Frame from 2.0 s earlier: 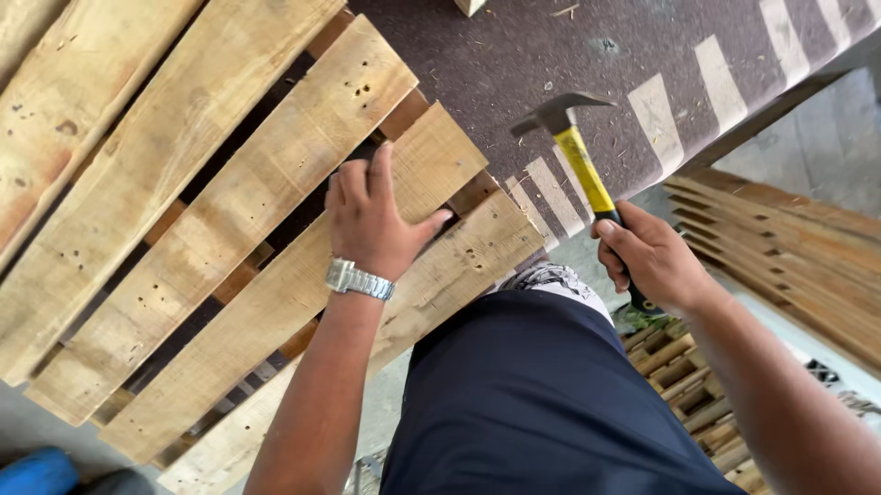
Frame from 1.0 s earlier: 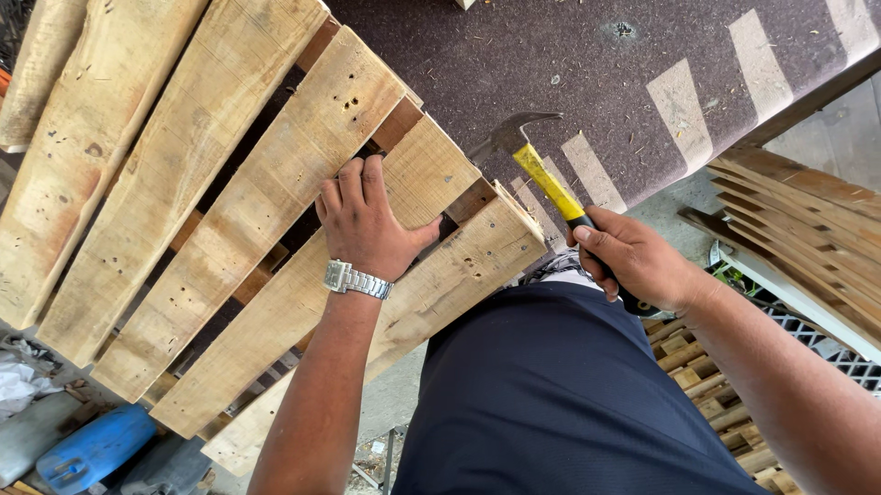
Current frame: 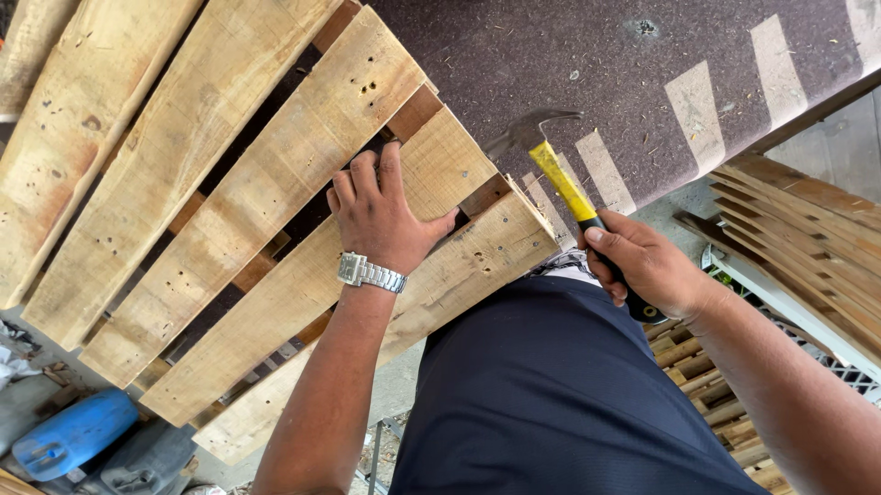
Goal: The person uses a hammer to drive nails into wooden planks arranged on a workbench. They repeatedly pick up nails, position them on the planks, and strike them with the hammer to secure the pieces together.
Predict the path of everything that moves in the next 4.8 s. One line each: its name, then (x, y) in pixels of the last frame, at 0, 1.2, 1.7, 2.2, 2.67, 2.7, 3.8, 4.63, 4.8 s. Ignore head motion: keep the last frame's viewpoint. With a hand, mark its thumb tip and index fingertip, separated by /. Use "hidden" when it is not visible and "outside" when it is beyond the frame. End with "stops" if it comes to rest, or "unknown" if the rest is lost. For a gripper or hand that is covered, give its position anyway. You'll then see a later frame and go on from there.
claw hammer with yellow and black handle: (562, 182) (554, 170) (561, 152) (583, 154) (555, 184) (568, 181) (833, 383) (608, 235) (586, 209)
smooth tan wooden plank: (311, 278) (306, 275) (291, 282) (280, 300) (271, 311) stops
left hand: (452, 217)/(394, 146) (443, 212)/(388, 144) (434, 190)/(378, 137) (389, 171)/(378, 160) (388, 175)/(374, 170) (388, 176)/(373, 170) (403, 182)/(382, 163) (403, 181)/(386, 169) (398, 183)/(375, 165)
right hand: (595, 229)/(583, 249) (589, 217)/(579, 237) (602, 195)/(600, 214) (618, 220)/(625, 214) (594, 253)/(607, 252) (601, 255)/(613, 256) (619, 346)/(617, 307) (611, 276)/(615, 263) (574, 280)/(585, 273)

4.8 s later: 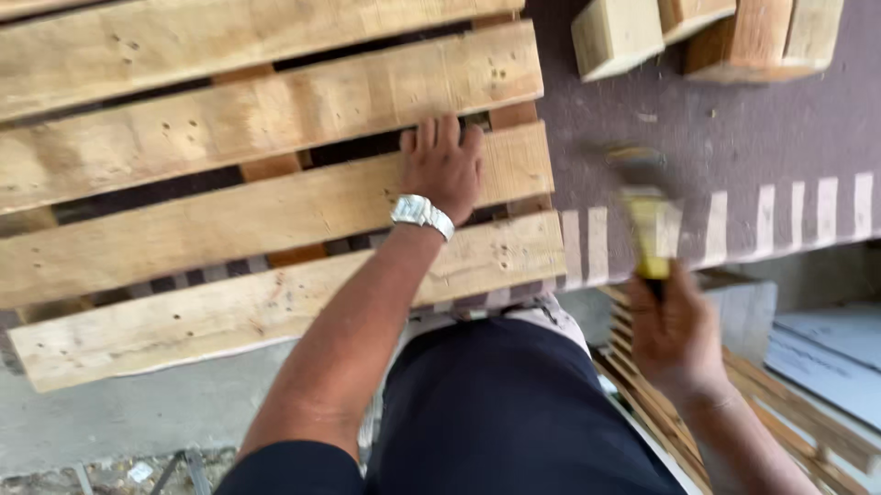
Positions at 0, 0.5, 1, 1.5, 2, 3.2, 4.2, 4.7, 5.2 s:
claw hammer with yellow and black handle: (647, 227) (589, 233) (651, 208) (621, 185) (610, 177) stops
reddish-tan wooden plank: (259, 118) (259, 118) (259, 118) (259, 118) (259, 118) (308, 120) (268, 124) stops
left hand: (480, 156)/(475, 130) (474, 157)/(468, 141) (471, 155)/(469, 135) (429, 153)/(415, 123) (334, 266)/(330, 253) outside outside outside outside
right hand: (625, 273)/(627, 276) (609, 264)/(615, 268) (634, 255)/(638, 259) (646, 218)/(648, 179) (548, 103)/(530, 31) (543, 59)/(553, 29) (539, 73)/(551, 51) (539, 67)/(546, 53) (542, 74)/(548, 61)

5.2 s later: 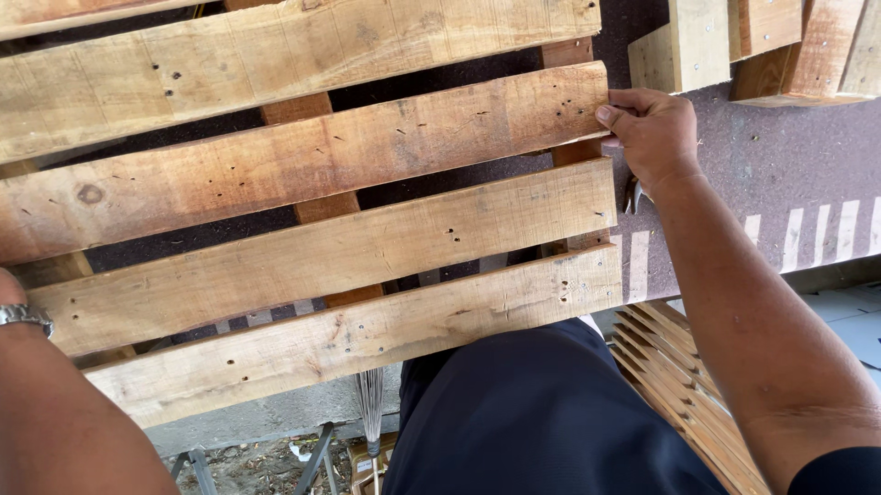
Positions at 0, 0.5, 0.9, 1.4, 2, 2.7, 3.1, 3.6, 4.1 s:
claw hammer with yellow and black handle: (636, 194) (636, 194) (636, 194) (636, 194) (636, 194) (636, 194) (654, 215) (660, 217) (681, 185)
small bunch of dark nails: hidden hidden hidden hidden hidden outside (432, 211) (555, 123) hidden
left hand: outside/(6, 216) outside/(10, 214) outside outside/(4, 215) outside/(2, 213) outside (430, 201)/(431, 189) (580, 119)/(578, 117) (562, 114)/(560, 114)
right hand: (602, 111)/(606, 97) (598, 115)/(601, 103) (596, 113)/(600, 100) (599, 112)/(600, 99) (598, 109)/(600, 97) (665, 144)/(668, 133) (666, 238)/(677, 215) (677, 239)/(681, 219) (706, 209)/(698, 189)

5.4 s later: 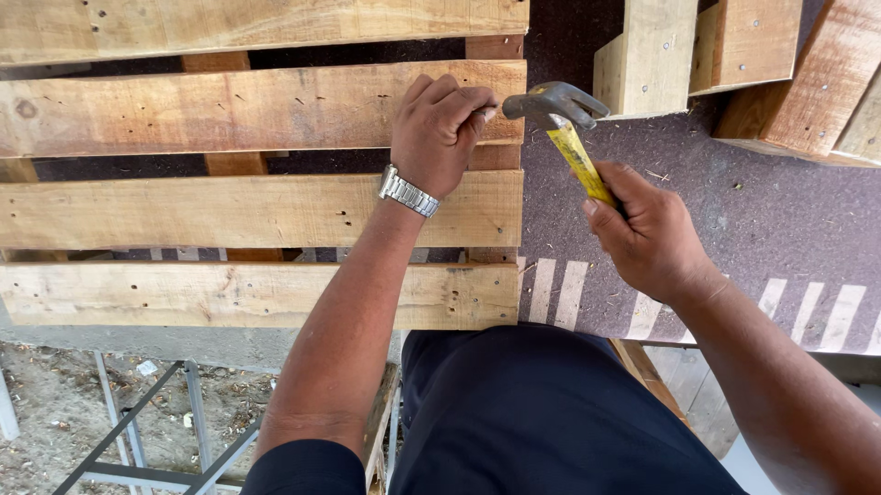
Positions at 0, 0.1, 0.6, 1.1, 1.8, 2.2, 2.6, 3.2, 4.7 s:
claw hammer with yellow and black handle: (580, 162) (579, 162) (589, 124) (588, 99) (589, 105) (591, 103) (576, 115) (573, 144) (578, 142)
left hand: (490, 107)/(489, 101) (489, 107)/(489, 102) (468, 90)/(476, 88) (443, 74)/(430, 60) (441, 74)/(429, 64) (440, 71)/(427, 70) (438, 70)/(427, 69) (437, 64)/(425, 64) (421, 52)/(415, 47)
right hand: (590, 203)/(589, 175) (589, 196)/(589, 166) (598, 169)/(587, 152) (599, 141)/(585, 140) (605, 155)/(601, 146) (601, 157)/(592, 132) (597, 176)/(604, 169) (603, 196)/(618, 207) (590, 190)/(601, 198)

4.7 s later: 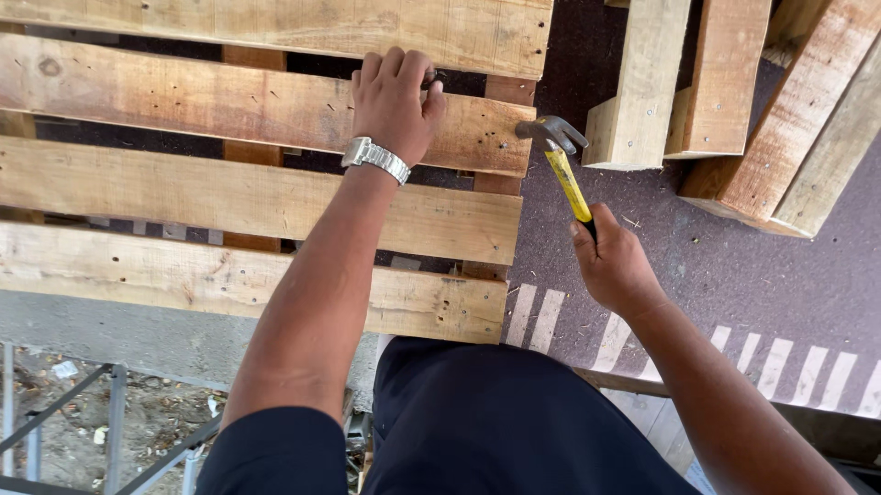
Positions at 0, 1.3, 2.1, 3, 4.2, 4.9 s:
claw hammer with yellow and black handle: (569, 186) (486, 215) (564, 207) (551, 238) (590, 258) (590, 258)
yellowish wavy-grained wooden plank: (262, 21) (262, 21) (262, 21) (262, 21) outside outside
left hand: (445, 88)/(441, 83) (446, 88)/(435, 82) (444, 87)/(430, 82) (443, 79)/(432, 2) (453, 90)/outside outside
right hand: (576, 227)/(584, 236) (582, 211)/(587, 215) (594, 219)/(607, 203) (577, 288)/(598, 265) (571, 280)/(602, 251) (521, 95)/(555, 68)

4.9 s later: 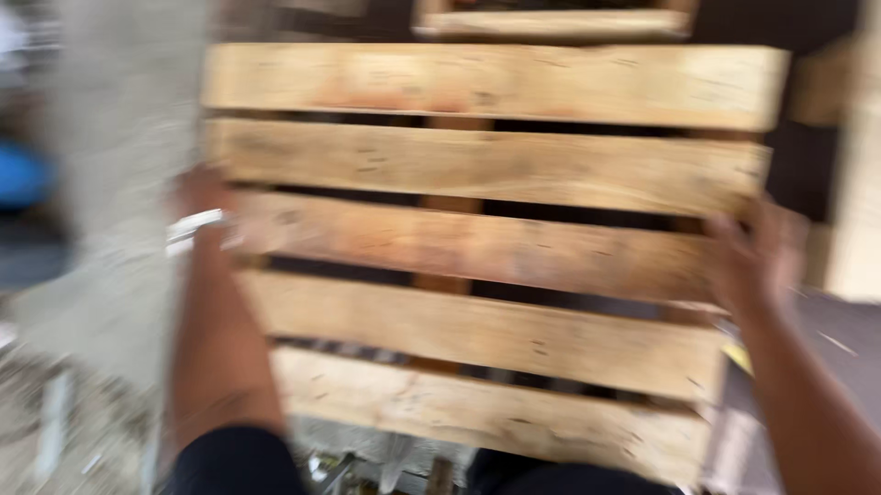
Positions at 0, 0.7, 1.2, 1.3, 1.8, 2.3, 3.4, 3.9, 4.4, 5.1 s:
claw hammer with yellow and black handle: (736, 355) (736, 355) (736, 355) (736, 355) (736, 355) (736, 355) (736, 355) (738, 373) (784, 384) (822, 287)
steel nail: hidden hidden hidden hidden hidden hidden hidden (699, 187) (740, 195) (732, 197)
left hand: (211, 163)/(196, 156) (214, 155)/(230, 165) (214, 162)/(236, 166) (208, 165)/(228, 178) (212, 157)/(234, 165) (209, 161)/(223, 175) (200, 150)/(219, 158) (709, 190)/(710, 189) (744, 193)/(740, 193) (727, 196)/(728, 199)
right hand: (716, 221)/(757, 195) (725, 218)/(749, 197) (722, 218)/(750, 193) (724, 217)/(749, 193) (736, 216)/(746, 194) (740, 213)/(747, 191) (764, 236)/(777, 207) (758, 410)/(782, 389) (791, 423)/(797, 413) (847, 350)/(854, 332)

